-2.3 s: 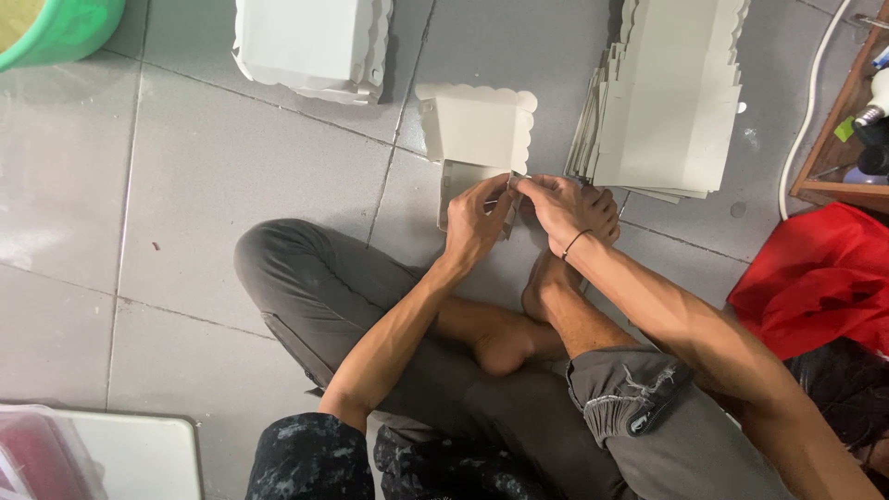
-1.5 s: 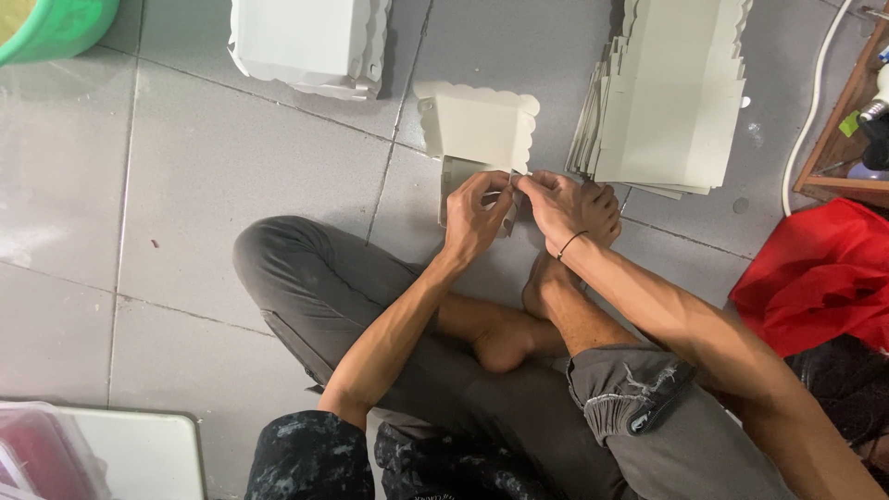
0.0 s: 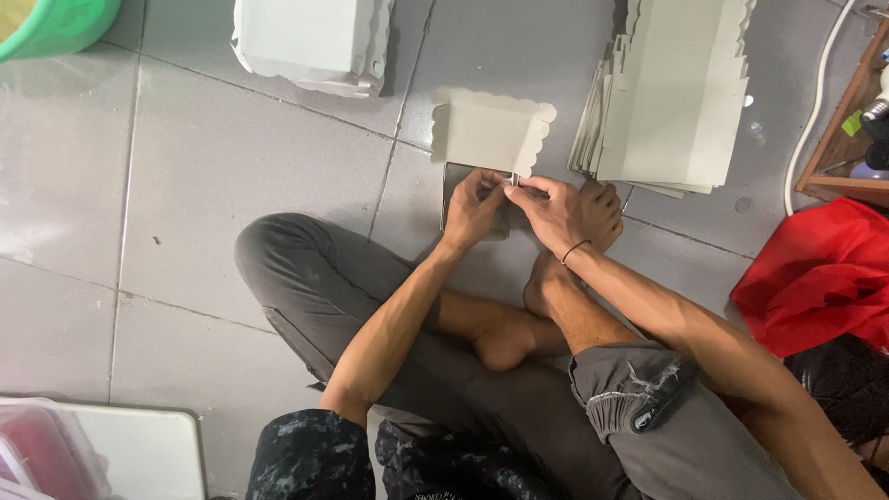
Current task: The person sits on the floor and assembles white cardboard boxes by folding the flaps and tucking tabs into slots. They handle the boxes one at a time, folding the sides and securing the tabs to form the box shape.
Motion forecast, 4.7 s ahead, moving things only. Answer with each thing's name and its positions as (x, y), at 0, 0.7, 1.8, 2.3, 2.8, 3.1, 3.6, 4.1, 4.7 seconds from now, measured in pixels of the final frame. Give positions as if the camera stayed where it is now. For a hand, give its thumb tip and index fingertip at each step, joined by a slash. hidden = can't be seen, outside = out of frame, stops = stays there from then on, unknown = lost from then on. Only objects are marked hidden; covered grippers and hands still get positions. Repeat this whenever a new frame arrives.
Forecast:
white cardboard clamshell box: (483, 164) (508, 165) (507, 185) (497, 194) (506, 202) (506, 204) (510, 204) stops
left hand: (507, 184)/(503, 180) (499, 177)/(492, 168) (462, 155)/(478, 128) (476, 158)/(478, 129) (490, 156)/(489, 151) (490, 159)/(490, 155) (491, 163)/(491, 160) stops
right hand: (504, 189)/(518, 183) (539, 181)/(551, 190) (546, 153)/(554, 124) (482, 134)/(491, 123) (500, 160)/(504, 159) (500, 158)/(509, 155) (499, 162)/(507, 157) (506, 161)/(506, 161) (502, 168)/(506, 165)

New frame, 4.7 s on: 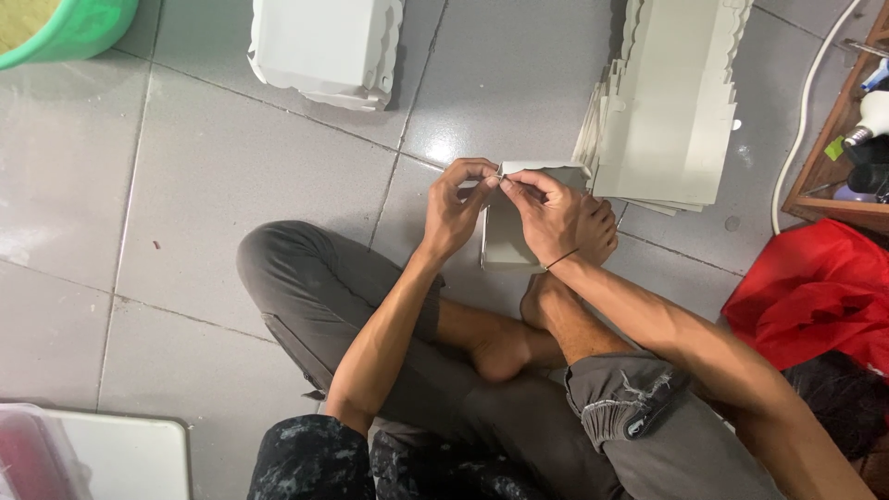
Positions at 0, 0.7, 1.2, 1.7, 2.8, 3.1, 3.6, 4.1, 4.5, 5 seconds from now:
white cardboard clamshell box: (514, 215) (511, 213) (512, 213) (513, 210) (518, 209) (497, 206) (486, 203) (465, 206) stops
left hand: (495, 178)/(496, 176) (492, 176)/(492, 176) (494, 175)/(493, 175) (493, 177)/(500, 167) (495, 182)/(495, 156) (453, 168)/(460, 143) (464, 165)/(450, 129) (500, 189)/(502, 169) (497, 185)/(500, 162) (495, 184)/(500, 163)
right hand: (503, 180)/(507, 177) (500, 185)/(506, 181) (500, 180)/(505, 179) (504, 174)/(503, 171) (501, 180)/(497, 183) (519, 208)/(515, 198) (535, 172)/(541, 163) (525, 186)/(520, 182) (516, 184)/(520, 185) (512, 184)/(517, 189)

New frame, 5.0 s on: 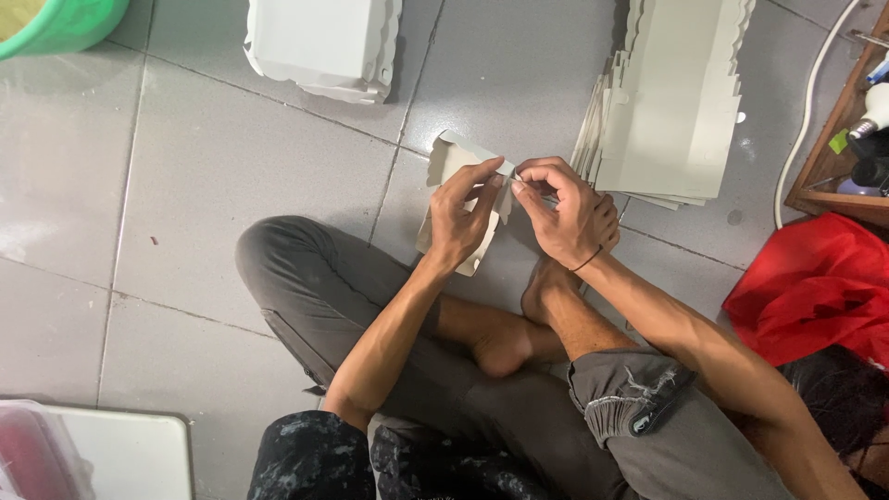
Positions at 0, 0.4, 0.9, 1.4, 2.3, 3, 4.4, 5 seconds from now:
white cardboard clamshell box: (464, 201) (465, 202) (468, 204) (473, 206) (470, 206) (471, 207) (510, 192) (521, 180)
left hand: (496, 179)/(501, 158) (498, 181)/(505, 159) (502, 184)/(507, 162) (512, 187)/(512, 178) (505, 182)/(509, 174) (508, 188)/(502, 185) (456, 189)/(477, 159) (503, 189)/(477, 187)
right hand: (514, 180)/(518, 185) (519, 180)/(522, 185) (521, 184)/(529, 190) (527, 187)/(534, 193) (511, 182)/(521, 179) (503, 184)/(520, 174) (548, 224)/(527, 212) (527, 191)/(541, 206)

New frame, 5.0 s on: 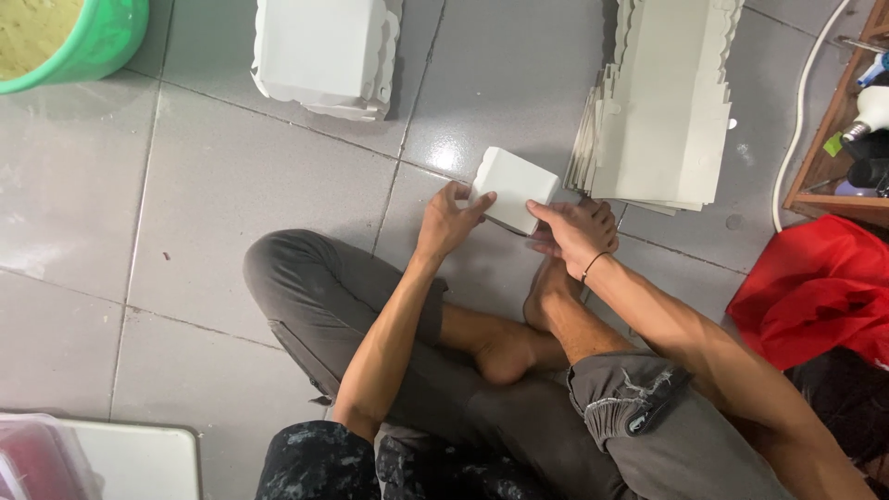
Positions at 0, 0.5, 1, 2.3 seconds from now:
white cardboard clamshell box: (515, 190) (519, 180) (522, 168) (306, 9)
left hand: (500, 199)/(475, 199) (494, 195)/(474, 196) (486, 183)/(476, 173) (243, 41)/(228, 39)
right hand: (524, 201)/(538, 215) (526, 195)/(532, 209) (529, 196)/(543, 202) (544, 210)/(544, 192)

